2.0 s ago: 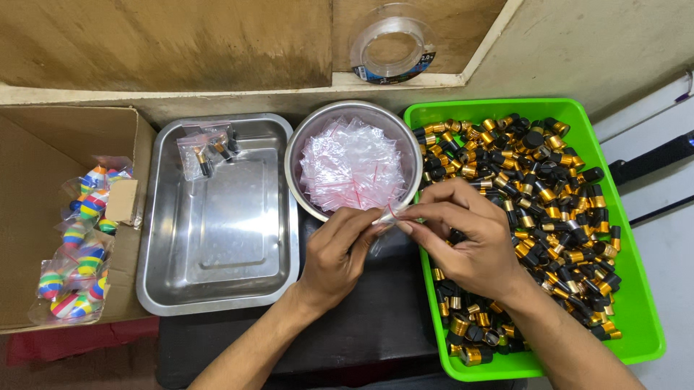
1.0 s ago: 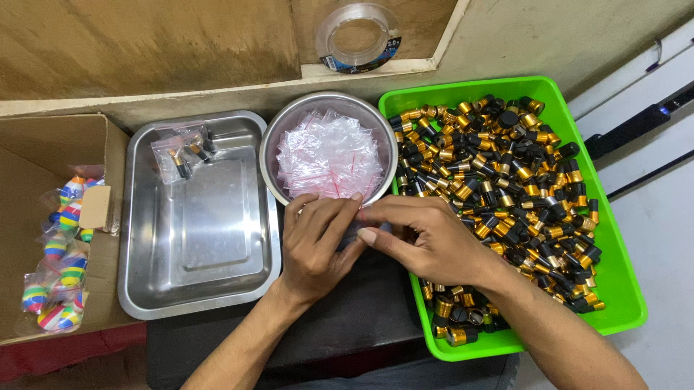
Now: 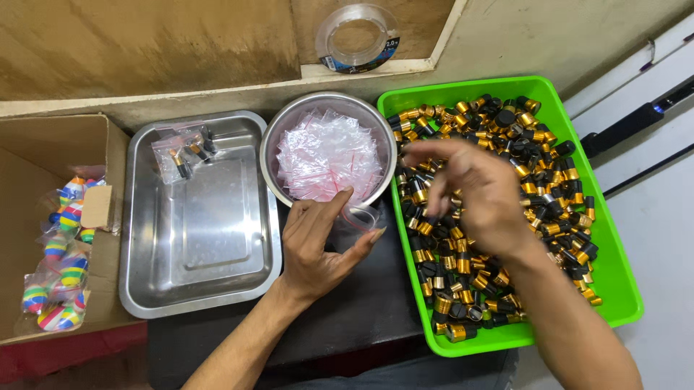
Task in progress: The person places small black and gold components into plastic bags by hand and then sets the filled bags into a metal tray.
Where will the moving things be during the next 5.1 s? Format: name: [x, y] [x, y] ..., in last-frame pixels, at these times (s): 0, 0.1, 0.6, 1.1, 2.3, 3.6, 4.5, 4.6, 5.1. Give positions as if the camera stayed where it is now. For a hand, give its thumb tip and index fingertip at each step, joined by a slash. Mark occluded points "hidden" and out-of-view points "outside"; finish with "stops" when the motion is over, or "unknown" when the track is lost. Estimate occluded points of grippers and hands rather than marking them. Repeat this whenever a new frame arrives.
small clear zip bag (first): [356, 221] [356, 221] [372, 227] [374, 227] [363, 215] [360, 223] [370, 221] stops
black and gold cylindrical cap: [505, 118] [505, 118] [505, 116] [501, 112] [379, 202] [362, 223] [370, 226] stops
left hand: [380, 234]/[352, 194] [380, 236]/[353, 196] [394, 247]/[369, 210] [396, 244]/[369, 210] [383, 231]/[356, 199] [380, 234]/[363, 202] [383, 238]/[369, 199] [382, 239]/[369, 201] [382, 243]/[374, 203]
right hand: [459, 162]/[412, 152] [496, 129]/[450, 118] [494, 124]/[510, 112] [492, 123]/[504, 105] [389, 219]/[392, 191] [366, 237]/[360, 228] [386, 217]/[375, 218] stops

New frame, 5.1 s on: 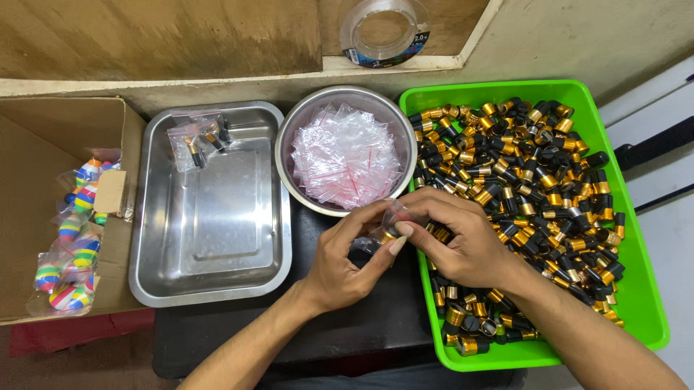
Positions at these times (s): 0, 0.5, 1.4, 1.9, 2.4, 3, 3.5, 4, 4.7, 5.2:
small clear zip bag (first): [388, 224] [396, 229] [396, 230] [391, 229] [376, 224] [387, 227] [388, 231] [386, 234] [380, 213] [391, 199]
black and gold cylindrical cap: [385, 232] [383, 241] [386, 240] [381, 239] [365, 235] [377, 240] [376, 243] [375, 245] [376, 216] [388, 201]
left hand: [397, 249]/[391, 207] [402, 252]/[392, 214] [403, 252]/[395, 218] [398, 252]/[391, 218] [383, 243]/[375, 211] [398, 245]/[394, 213] [398, 248]/[394, 215] [396, 253]/[393, 217] [375, 241]/[354, 211] [329, 188]/[271, 159]
right hand: [401, 228]/[391, 225] [572, 136]/[587, 115] [606, 176]/[583, 192] [611, 177]/[587, 195] [619, 165]/[596, 193] [619, 167]/[595, 186] [619, 168]/[593, 182] [619, 146]/[636, 135] [403, 203]/[398, 205] [412, 185]/[404, 184]

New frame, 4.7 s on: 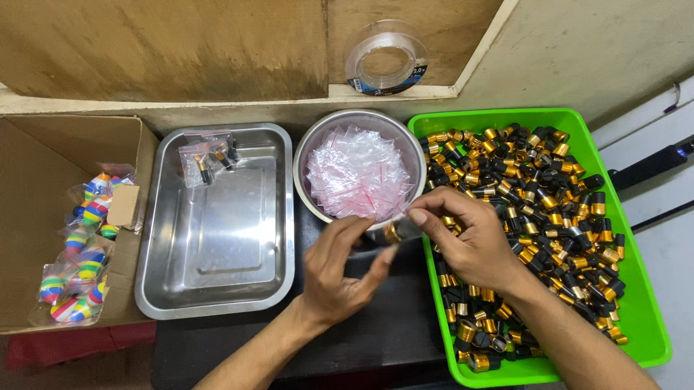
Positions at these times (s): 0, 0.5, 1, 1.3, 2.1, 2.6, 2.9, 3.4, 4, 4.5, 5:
small clear zip bag (first): [395, 229] [406, 215] [403, 218] [402, 217] [391, 238] [386, 237] [387, 238] [384, 245] [387, 247] stops
black and gold cylindrical cap: [390, 232] [403, 217] [400, 220] [399, 220] [386, 247] [385, 243] [384, 245] [379, 257] [383, 255] stops
left hand: [391, 255]/[371, 226] [344, 204]/[287, 176] [348, 204]/[295, 174] [346, 204]/[295, 173] [400, 262]/[392, 225] [395, 253]/[391, 231] [384, 243]/[383, 239] [379, 239]/[379, 238] [382, 241]/[385, 241] [379, 239]/[382, 241] [388, 245]/[391, 249]
right hand: [417, 219]/[411, 221] [427, 202]/[418, 201] [419, 205]/[411, 204] [417, 205]/[410, 204] [413, 232]/[401, 225] [409, 230]/[402, 226] [407, 236]/[401, 230] [405, 232]/[400, 232] [400, 242]/[395, 236] [395, 246]/[391, 242] [392, 250]/[389, 249]

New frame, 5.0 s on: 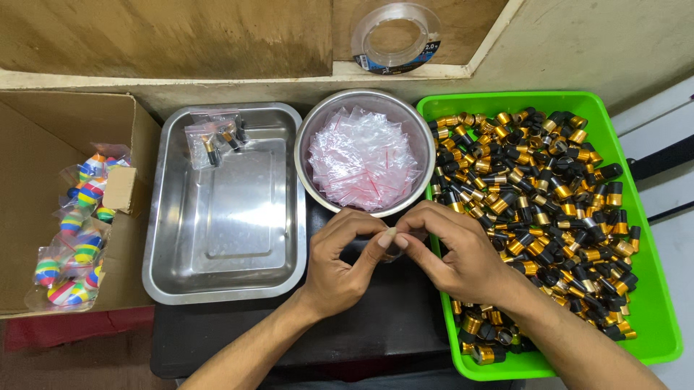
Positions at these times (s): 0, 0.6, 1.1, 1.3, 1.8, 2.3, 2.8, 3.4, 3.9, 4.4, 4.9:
small clear zip bag (first): [391, 243] [377, 239] [377, 242] [384, 246] [386, 214] [250, 156] [230, 145] stops
black and gold cylindrical cap: [388, 250] [367, 250] [372, 249] [380, 256] [389, 213] [250, 162] [233, 151] stops
left hand: [391, 235]/[395, 239] [366, 224]/[371, 229] [374, 222]/[380, 221] [389, 233]/[388, 227] [410, 303]/[402, 287] [437, 296]/[407, 304] [442, 300]/[432, 292] [439, 298]/[427, 293] [435, 289]/[411, 296] [430, 279]/[401, 291] [425, 276]/[399, 290]
right hand: [396, 240]/[393, 239] [400, 238]/[399, 236] [404, 231]/[401, 234] [397, 243]/[389, 230] [409, 209]/[404, 196] [265, 152]/[267, 149] [235, 135]/[233, 131] [226, 159]/[237, 144] [264, 142]/[276, 130] [362, 150]/[362, 124] [374, 130]/[379, 129]

